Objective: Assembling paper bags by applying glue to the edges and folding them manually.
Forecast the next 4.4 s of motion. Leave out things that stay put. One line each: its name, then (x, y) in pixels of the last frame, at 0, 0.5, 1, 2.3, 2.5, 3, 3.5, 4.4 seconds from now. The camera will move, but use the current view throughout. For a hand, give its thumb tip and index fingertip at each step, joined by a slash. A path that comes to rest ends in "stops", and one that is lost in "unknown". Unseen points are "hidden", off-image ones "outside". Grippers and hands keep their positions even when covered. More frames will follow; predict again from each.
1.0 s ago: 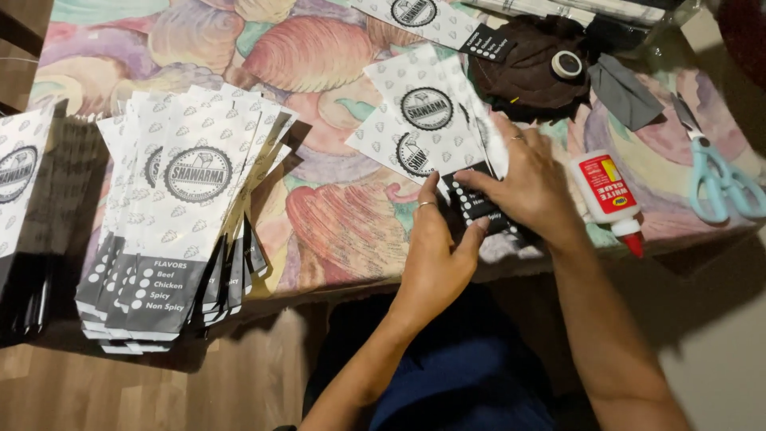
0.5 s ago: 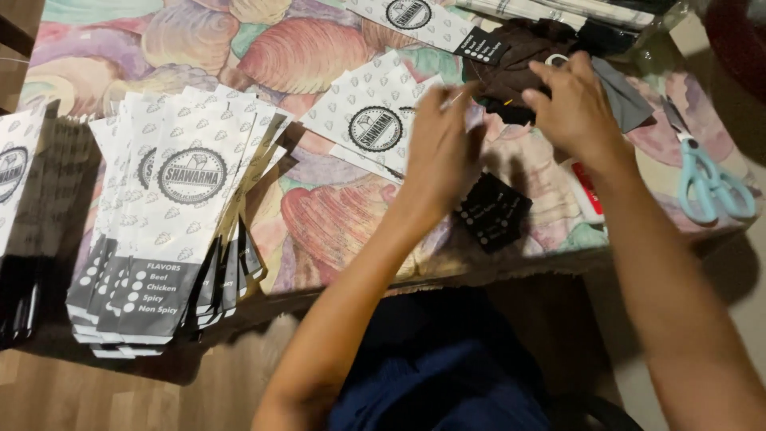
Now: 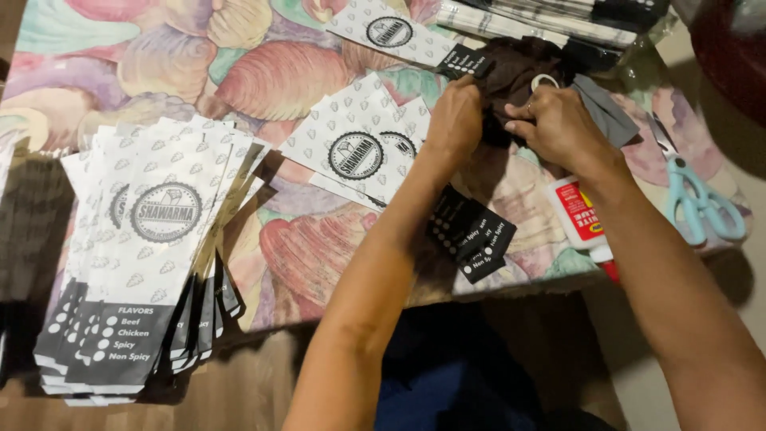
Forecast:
small fanned bunch of shawarma paper bags: (389, 168) (389, 168) (392, 175) (389, 199) (388, 196) (384, 187) (380, 179) (376, 180)
left hand: (466, 101)/(474, 110) (471, 132)/(472, 128) (426, 204)/(435, 170) (430, 290)/(420, 272) (440, 292)/(419, 268) (420, 268)/(412, 251) (410, 272)/(405, 249) (429, 266)/(402, 245)
right hand: (505, 123)/(516, 111) (519, 157)/(523, 134) (469, 222)/(484, 188) (443, 281)/(436, 273) (439, 277)/(433, 267) (433, 271)/(426, 255) (432, 268)/(425, 257) (431, 261)/(426, 253)

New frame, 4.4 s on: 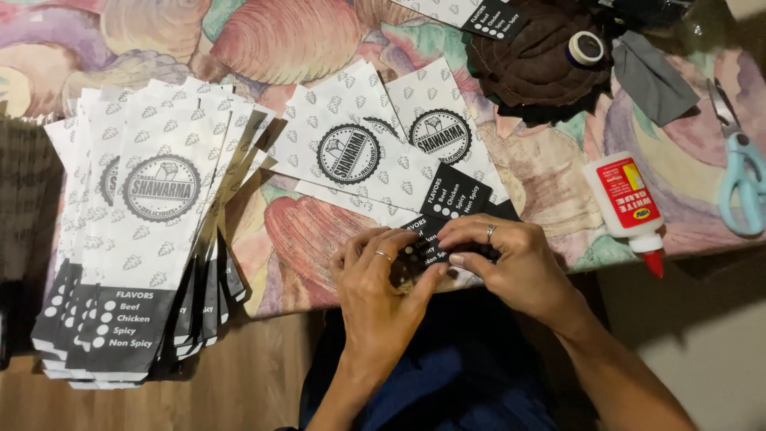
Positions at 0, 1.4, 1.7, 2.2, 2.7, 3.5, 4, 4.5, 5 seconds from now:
small fanned bunch of shawarma paper bags: (389, 165) (402, 178) (399, 175) (395, 176) (394, 177) (389, 175) (383, 173) stops
left hand: (447, 263)/(416, 238) (447, 273)/(456, 254) (522, 260)/(498, 243) (514, 268)/(497, 246) (514, 270)/(497, 246) (448, 283)/(456, 265) (467, 268)/(463, 268) (469, 264)/(461, 270) (464, 259)/(457, 270)
right hand: (448, 255)/(443, 247) (531, 241)/(527, 226) (511, 245)/(514, 220) (511, 242)/(518, 211) (517, 216)/(520, 206) (492, 254)/(473, 247) (476, 252)/(476, 247) (472, 247)/(482, 248) (471, 246)/(473, 244)

